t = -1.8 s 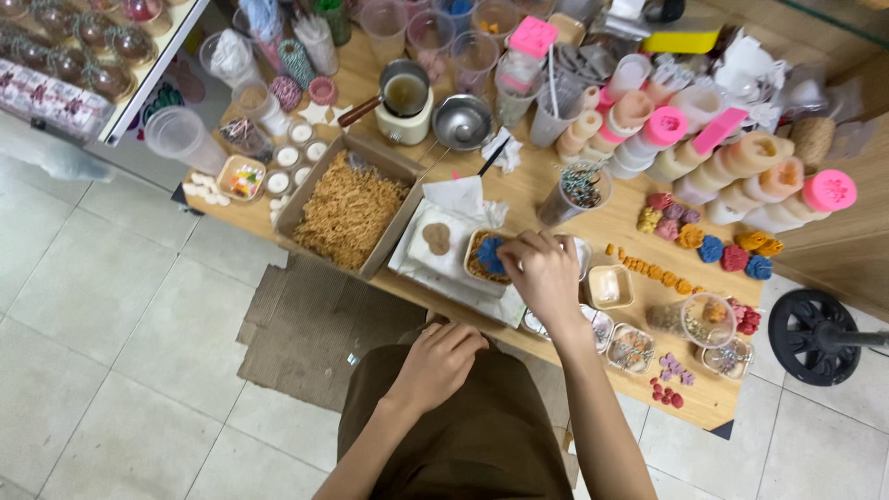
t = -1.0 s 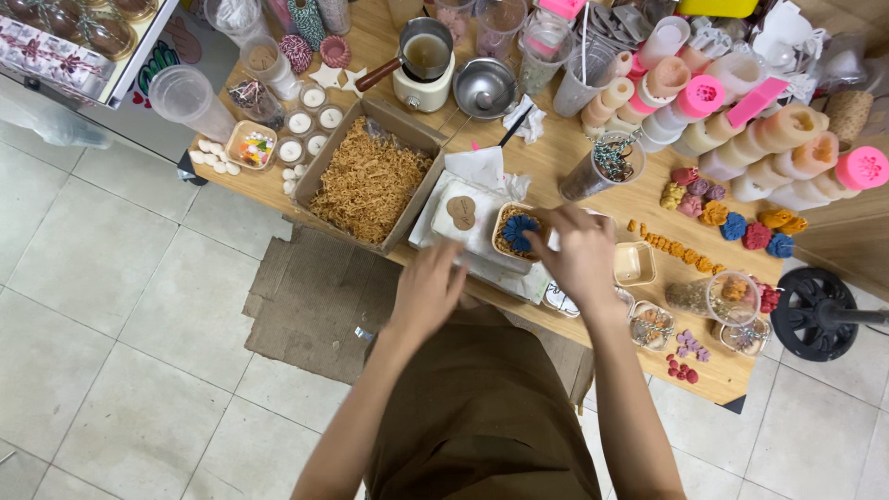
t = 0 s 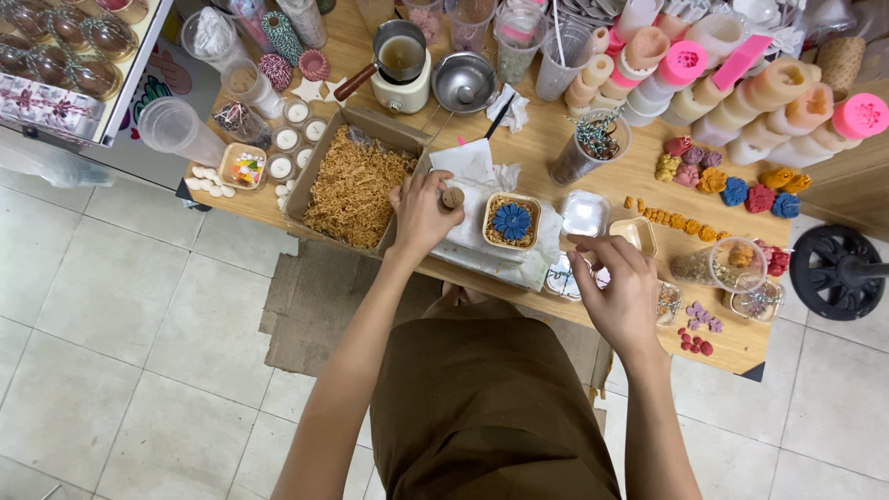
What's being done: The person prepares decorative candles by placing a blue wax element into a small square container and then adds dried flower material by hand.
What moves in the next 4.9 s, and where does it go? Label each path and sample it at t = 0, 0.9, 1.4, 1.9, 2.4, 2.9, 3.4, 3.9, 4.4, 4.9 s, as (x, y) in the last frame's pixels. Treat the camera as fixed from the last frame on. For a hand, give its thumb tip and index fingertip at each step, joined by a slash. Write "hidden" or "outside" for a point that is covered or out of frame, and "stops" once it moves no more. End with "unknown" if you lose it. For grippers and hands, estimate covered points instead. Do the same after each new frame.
round brown paper tag: (451, 199) (536, 287) (506, 242) stops
clear plastic cup of dried flowers: (722, 265) (722, 265) (722, 265) (722, 265) (722, 265) (716, 259) (684, 265) (539, 250) (517, 244) (517, 252)
left hand: (461, 210)/(447, 176) (492, 280)/(473, 237) (500, 272)/(483, 233) (504, 276)/(499, 234) (501, 278)/(490, 237) (496, 291)/(495, 265) (550, 279)/(559, 264) (493, 231)/(547, 223) (485, 244)/(517, 233) (493, 260)/(489, 224)
right hand: (572, 257)/(577, 244) (531, 287)/(528, 276) (518, 241)/(522, 233) (521, 243)/(526, 236) (633, 249)/(659, 235) (676, 261)/(761, 242) (636, 279)/(755, 251) (605, 321)/(679, 269) (540, 287)/(530, 241) (536, 288)/(502, 245)

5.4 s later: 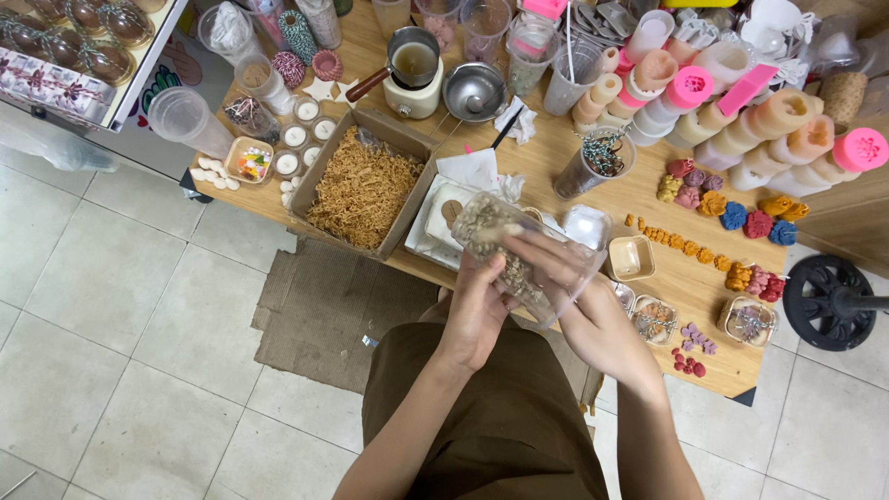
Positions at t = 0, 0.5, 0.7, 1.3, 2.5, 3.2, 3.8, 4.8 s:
clear plastic cup of dried flowers: (525, 254) (509, 250) (512, 249) (475, 237) (399, 235) (392, 242) (386, 242) (405, 245)
cream dried bunny tail sprig: (497, 232) (547, 222) (569, 233) (579, 238) (540, 207) (508, 213) (505, 213) (498, 222)
left hand: (494, 260)/(492, 226) (454, 240)/(512, 235) (457, 240)/(514, 238) (425, 238)/(465, 213) (360, 245)/(400, 223) (354, 253)/(392, 231) (350, 253)/(387, 232) (367, 251)/(404, 228)
right hand: (544, 282)/(513, 241) (565, 271)/(557, 235) (578, 260)/(591, 240) (605, 229)/(601, 207) (555, 203)/(545, 187) (524, 205)/(519, 194) (521, 207)/(522, 203) (511, 215)/(504, 205)

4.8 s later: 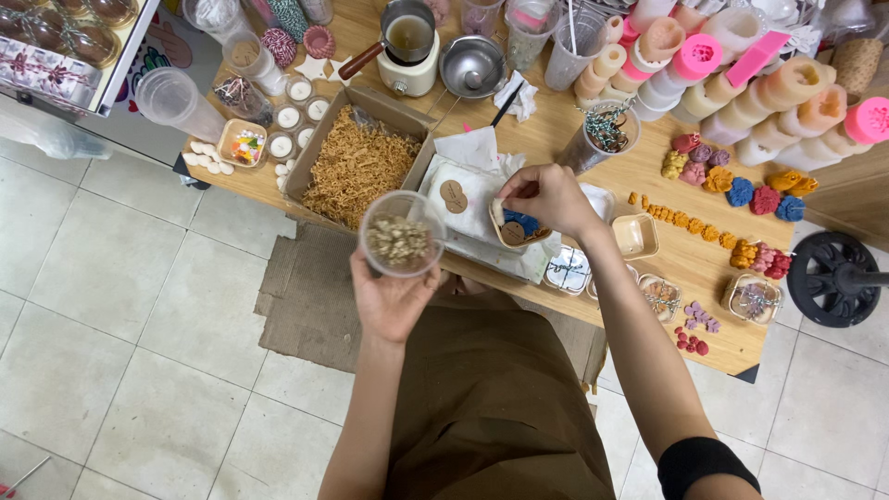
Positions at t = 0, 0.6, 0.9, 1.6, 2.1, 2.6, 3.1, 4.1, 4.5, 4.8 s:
clear plastic cup of dried flowers: (401, 236) (455, 213) (459, 214) (458, 215) (456, 215) (459, 216) (460, 219) (455, 226) (478, 237) (479, 241)
left hand: (363, 243)/(401, 219) (413, 215)/(454, 208) (417, 214)/(458, 208) (417, 215)/(455, 209) (415, 214)/(455, 207) (418, 210)/(458, 203) (419, 213)/(455, 204) (409, 224)/(449, 209) (439, 243)/(481, 221) (453, 237)/(492, 223)
right hand: (511, 204)/(504, 193) (509, 213)/(492, 191) (507, 209)/(503, 198) (506, 204)/(507, 195) (504, 224)/(503, 206) (506, 220)/(505, 201) (503, 222)/(504, 202) (526, 228)/(531, 209) (482, 232)/(497, 217) (473, 242)/(479, 215)

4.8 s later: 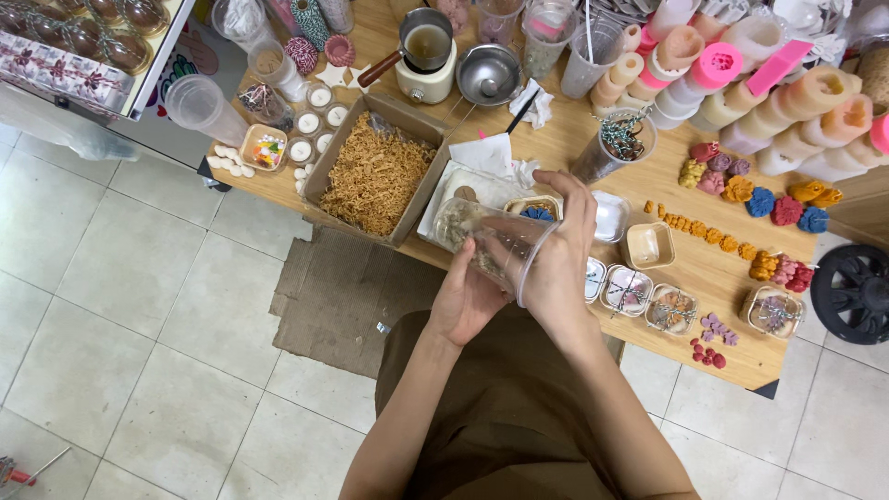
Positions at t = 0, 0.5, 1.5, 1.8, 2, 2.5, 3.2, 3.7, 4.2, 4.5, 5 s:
clear plastic cup of dried flowers: (493, 243) (484, 246) (482, 250) (476, 250) (481, 251) (481, 254) (495, 258) (487, 260) (492, 248) (488, 246) (488, 241)
cream dried bunny tail sprig: hidden hidden (456, 237) (456, 235) (464, 235) (473, 239) (478, 237) (469, 248) hidden hidden hidden
left hand: (467, 238)/(506, 226) (466, 256)/(491, 226) (463, 268)/(479, 208) (461, 268)/(484, 210) (467, 265)/(494, 215) (468, 272)/(480, 214) (489, 275)/(507, 236) (482, 276)/(496, 230) (439, 243)/(501, 224) (440, 242)/(497, 217) (447, 241)/(500, 218)
right hand: (487, 243)/(494, 216) (472, 252)/(482, 223) (472, 254)/(489, 227) (474, 252)/(482, 217) (479, 256)/(485, 229) (482, 258)/(480, 225) (482, 264)/(491, 239) (484, 268)/(487, 247) (485, 242)/(490, 228) (474, 242)/(482, 231) (476, 238)/(484, 227)

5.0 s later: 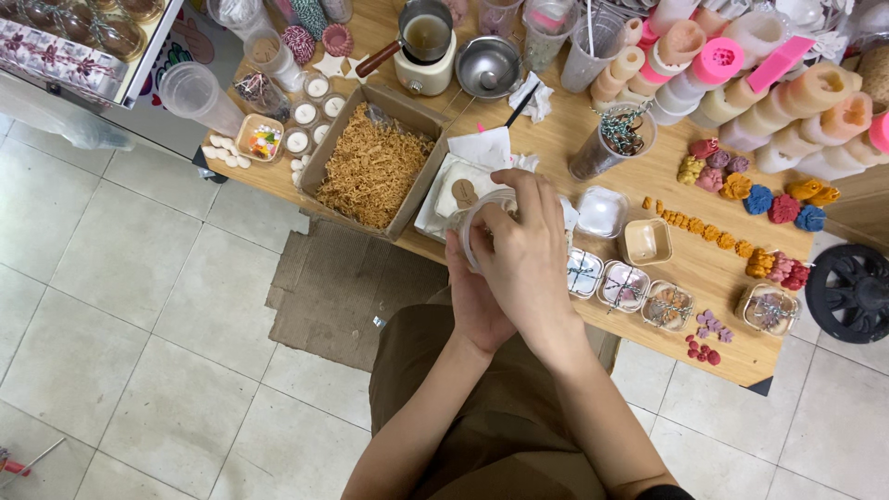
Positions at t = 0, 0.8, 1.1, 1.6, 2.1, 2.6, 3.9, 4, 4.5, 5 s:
clear plastic cup of dried flowers: (489, 233) (501, 236) (506, 233) (470, 222) (454, 218) (577, 280) (675, 138) stops
cream dried bunny tail sprig: hidden (475, 229) (490, 222) (565, 209) (602, 214) (654, 305) (673, 135) (671, 133) (736, 138) (547, 292)
left hand: (448, 234)/(501, 210) (453, 234)/(521, 218) (451, 230)/(532, 217) (426, 224)/(514, 201) (419, 222)/(499, 206) (532, 257)/(612, 295) (497, 278)/(530, 291) (499, 279)/(531, 292) (508, 278)/(531, 289) (553, 316)/(552, 299)
right hand: (478, 229)/(486, 218) (495, 221)/(495, 207) (521, 205)/(522, 191) (597, 212)/(598, 207) (614, 229)/(610, 227) (636, 337)/(644, 330) (655, 156)/(662, 154) (658, 155)/(665, 153) (719, 161)/(726, 161) (546, 324)/(544, 321)

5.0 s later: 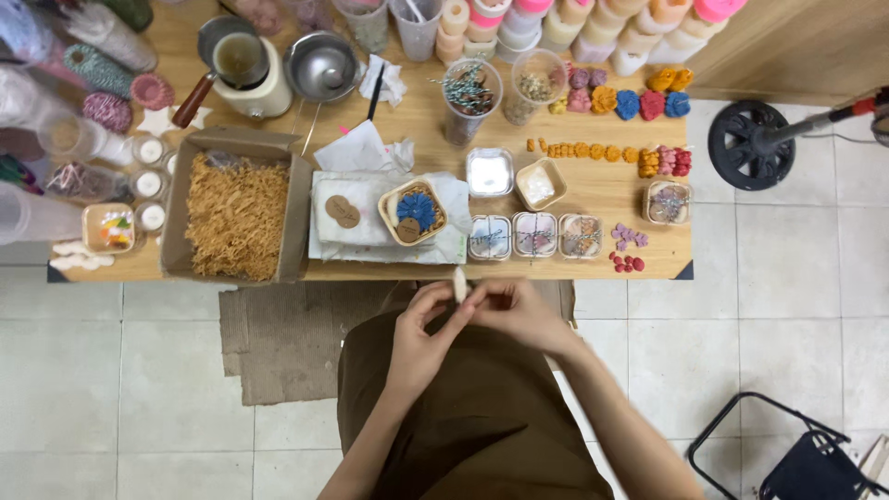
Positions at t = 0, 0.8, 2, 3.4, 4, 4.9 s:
cream dried bunny tail sprig: (460, 283) (453, 273) (437, 216) hidden hidden hidden
left hand: (467, 308)/(463, 291) (468, 298)/(454, 272) (400, 264)/(388, 241) (438, 252)/(438, 232) (443, 252)/(433, 232) (438, 230)/(436, 223)
right hand: (468, 315)/(467, 311) (474, 270)/(465, 261) (452, 213)/(440, 176) (449, 231)/(430, 206) (549, 188)/(551, 169) (475, 185)/(475, 170)

